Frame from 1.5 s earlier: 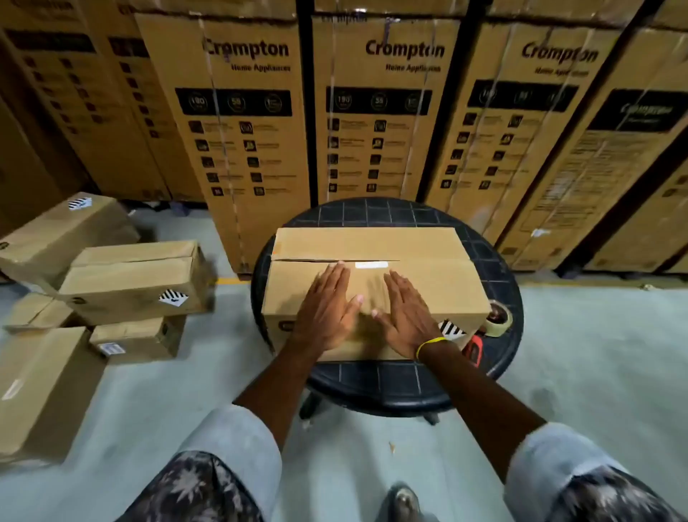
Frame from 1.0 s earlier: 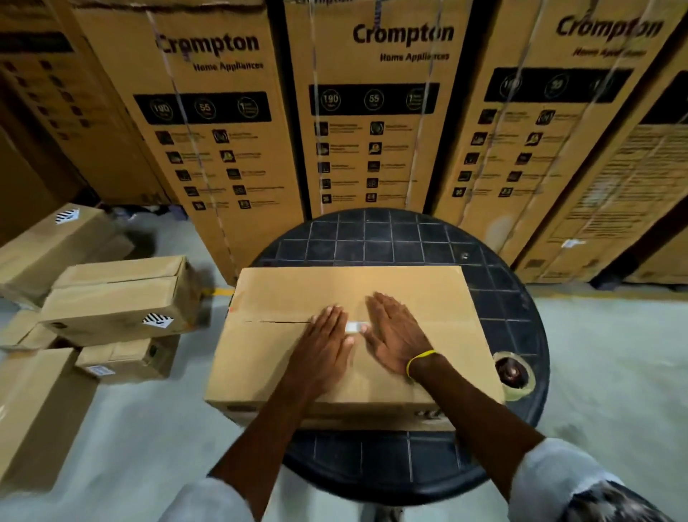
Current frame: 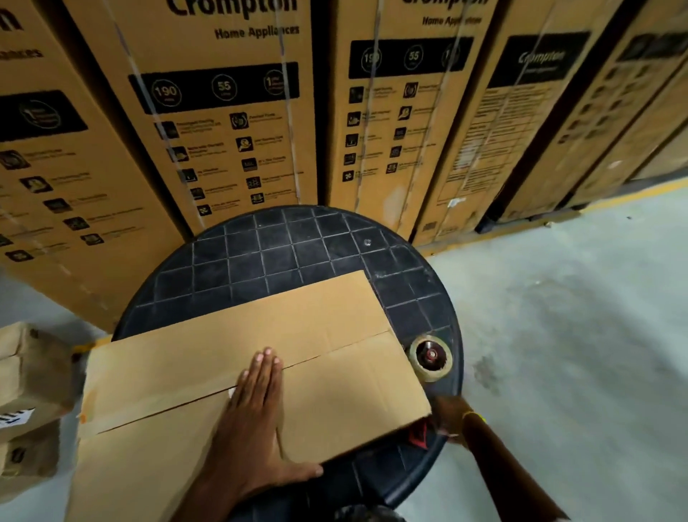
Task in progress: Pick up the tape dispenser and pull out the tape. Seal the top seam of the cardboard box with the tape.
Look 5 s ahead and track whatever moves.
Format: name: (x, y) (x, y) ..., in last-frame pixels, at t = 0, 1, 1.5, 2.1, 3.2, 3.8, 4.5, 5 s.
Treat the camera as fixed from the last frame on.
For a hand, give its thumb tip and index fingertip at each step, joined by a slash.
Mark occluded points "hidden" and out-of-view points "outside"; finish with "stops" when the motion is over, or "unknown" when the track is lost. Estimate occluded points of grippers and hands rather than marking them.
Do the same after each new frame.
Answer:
brown cardboard box with white label: (242, 398) (248, 390) (256, 382) (256, 382) (256, 382) (254, 385) (261, 389) (263, 394)
red and black tape dispenser with clear tape roll: (428, 371) (395, 272) (276, 307) (194, 351) (229, 353) (230, 371) (199, 381) (350, 326)
left hand: (324, 475)/(282, 365) (323, 432)/(282, 360) (123, 368)/(182, 352) (58, 422)/(59, 428) (35, 451)/(40, 453) (104, 442)/(115, 443) (174, 485)/(123, 404) (188, 470)/(120, 399)
right hand: (429, 403)/(429, 412) (393, 318)/(397, 323) (254, 372)/(255, 370) (134, 425)/(112, 391) (221, 384)/(215, 384) (221, 385)/(221, 384) (217, 388)/(221, 372) (354, 347)/(361, 328)

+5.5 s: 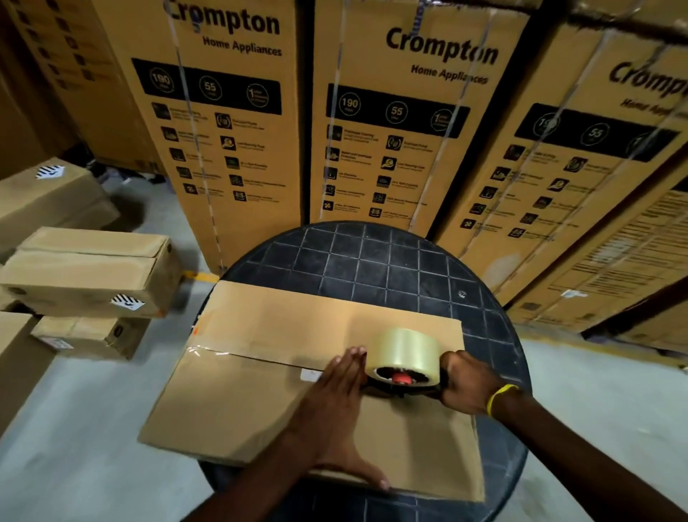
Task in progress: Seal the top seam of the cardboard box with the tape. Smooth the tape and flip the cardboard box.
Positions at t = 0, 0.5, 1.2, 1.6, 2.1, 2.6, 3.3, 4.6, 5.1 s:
brown cardboard box with white label: (328, 382) (329, 383) (294, 320) (292, 318) (291, 318) (290, 318) (287, 318) (293, 319) (297, 318)
red and black tape dispenser with clear tape roll: (404, 367) (479, 379) (388, 385) (425, 430) (433, 462) (438, 467) (421, 449) (454, 467) (454, 467)
left hand: (390, 487)/(360, 365) (410, 490)/(392, 368) (358, 470)/(365, 361) (355, 440)/(360, 350) (351, 442)/(361, 351) (375, 419)/(395, 371) (399, 419)/(402, 416) (415, 413)/(429, 360) (375, 423)/(395, 368)
right hand: (424, 392)/(438, 374) (499, 402)/(500, 391) (389, 431)/(393, 422) (426, 478)/(436, 462) (440, 512)/(450, 496) (436, 510)/(450, 483) (439, 519)/(445, 512) (386, 423)/(383, 426) (359, 425)/(365, 435)

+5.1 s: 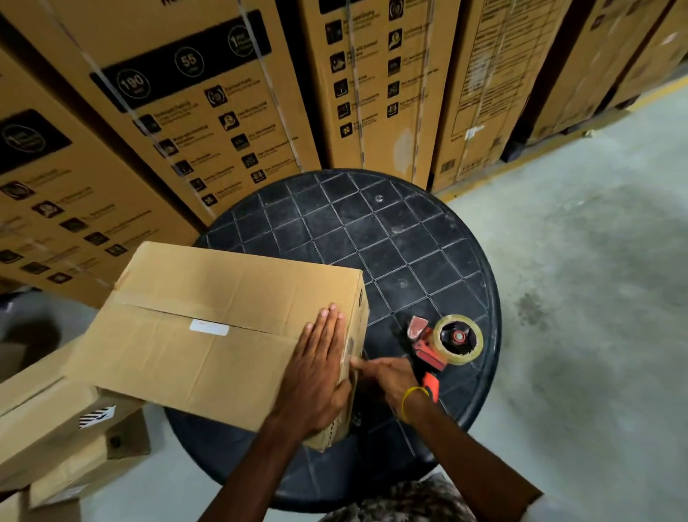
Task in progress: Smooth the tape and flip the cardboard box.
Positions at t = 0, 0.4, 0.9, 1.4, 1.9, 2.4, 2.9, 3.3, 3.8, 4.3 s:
brown cardboard box with white label: (226, 336) (225, 336) (221, 339) (221, 336) (225, 320) (259, 306) (250, 299) (252, 288) stops
left hand: (351, 372)/(338, 315) (348, 369)/(339, 315) (347, 362)/(335, 311) (234, 333)/(234, 297) (170, 336)/(165, 310) (199, 365)/(200, 339) (218, 362)/(223, 335) (294, 387)/(263, 329) (304, 391)/(261, 333) (303, 393)/(258, 334)
right hand: (347, 377)/(358, 380) (359, 305)/(343, 361) (352, 323)/(354, 333) (255, 381)/(289, 328) (283, 304)/(301, 270) (214, 350)/(245, 289) (241, 414)/(227, 338) (311, 387)/(286, 329) (297, 393)/(297, 332) (421, 384)/(427, 376)

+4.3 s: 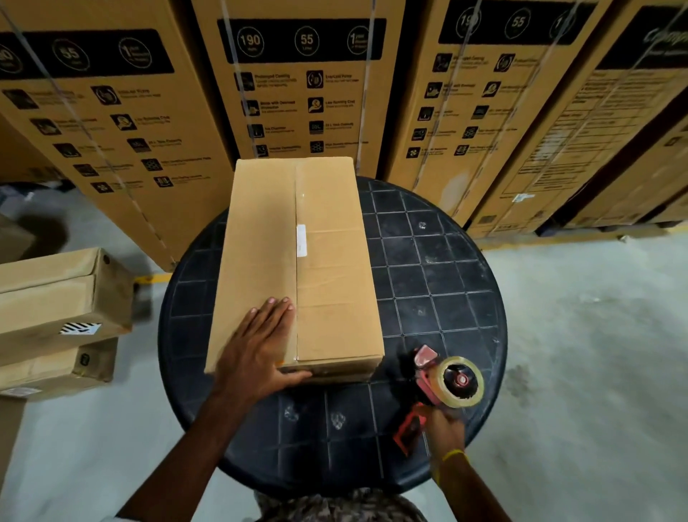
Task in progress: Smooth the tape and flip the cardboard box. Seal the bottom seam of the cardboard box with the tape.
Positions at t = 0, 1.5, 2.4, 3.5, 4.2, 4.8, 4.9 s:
brown cardboard box with white label: (298, 264) (268, 278) (268, 278) (289, 268) (281, 276) (289, 273) (288, 272)
red and black tape dispenser with clear tape roll: (444, 389) (362, 318) (303, 339) (321, 349) (307, 341) (298, 351) (311, 349)
left hand: (309, 378)/(286, 307) (251, 324)/(275, 325) (179, 363)/(169, 365) (218, 362)/(218, 360) (223, 375)/(204, 334) (231, 390)/(248, 365) (221, 392)/(247, 360)
right hand: (415, 411)/(422, 406) (326, 382)/(344, 347) (296, 381)/(273, 341) (339, 365)/(345, 354) (340, 361)/(340, 357) (337, 361)/(342, 347) (350, 362)/(356, 347)

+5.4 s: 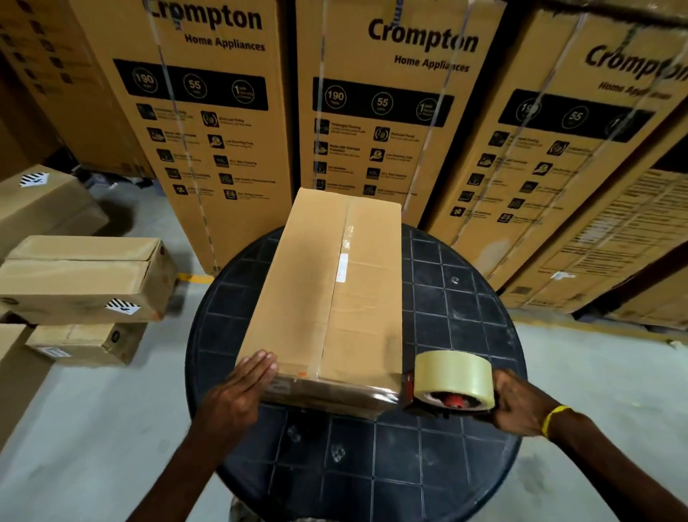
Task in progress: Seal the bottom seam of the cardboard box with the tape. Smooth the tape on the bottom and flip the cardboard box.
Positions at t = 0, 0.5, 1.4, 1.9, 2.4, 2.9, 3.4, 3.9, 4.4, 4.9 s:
red and black tape dispenser with clear tape roll: (450, 386) (469, 401) (460, 419) (468, 423) stops
left hand: (246, 386)/(272, 364) (301, 397)/(301, 374) (407, 391)/(412, 394) (403, 379)/(415, 392) (400, 382)/(410, 388) (372, 437)/(383, 375) (348, 416)/(356, 392) (348, 429)/(355, 391) (359, 400)/(364, 364) (346, 416)/(354, 399)
right hand: (470, 415)/(471, 401) (497, 418)/(503, 409) (502, 432)/(505, 426) (430, 446)/(435, 463) (408, 385)/(404, 403) (401, 385)/(403, 404) (397, 419)/(394, 425) (400, 422)/(396, 392) (409, 396)/(396, 406) (389, 393)/(381, 404)

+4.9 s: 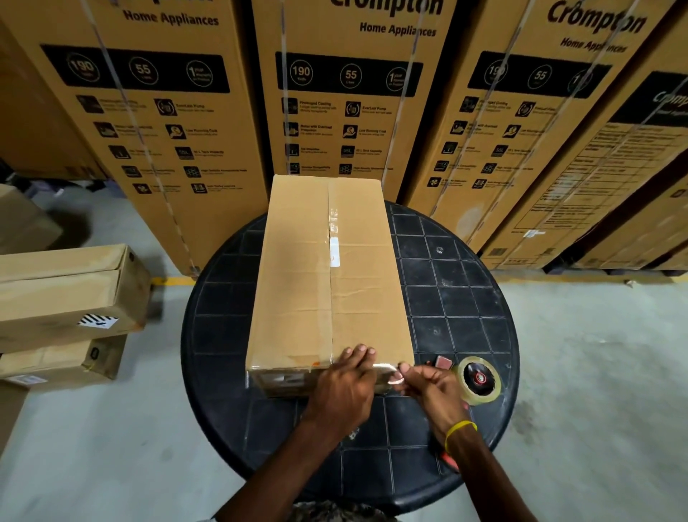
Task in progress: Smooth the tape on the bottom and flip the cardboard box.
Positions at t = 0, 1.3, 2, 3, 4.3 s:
left hand: (361, 395)/(366, 379) (380, 383)/(368, 368) (338, 374)/(346, 346) (262, 351)/(277, 377) (264, 371)/(258, 364)
right hand: (400, 367)/(392, 379) (389, 386)/(401, 352) (349, 378)/(345, 328) (339, 375)/(334, 337) (327, 363)/(308, 352)

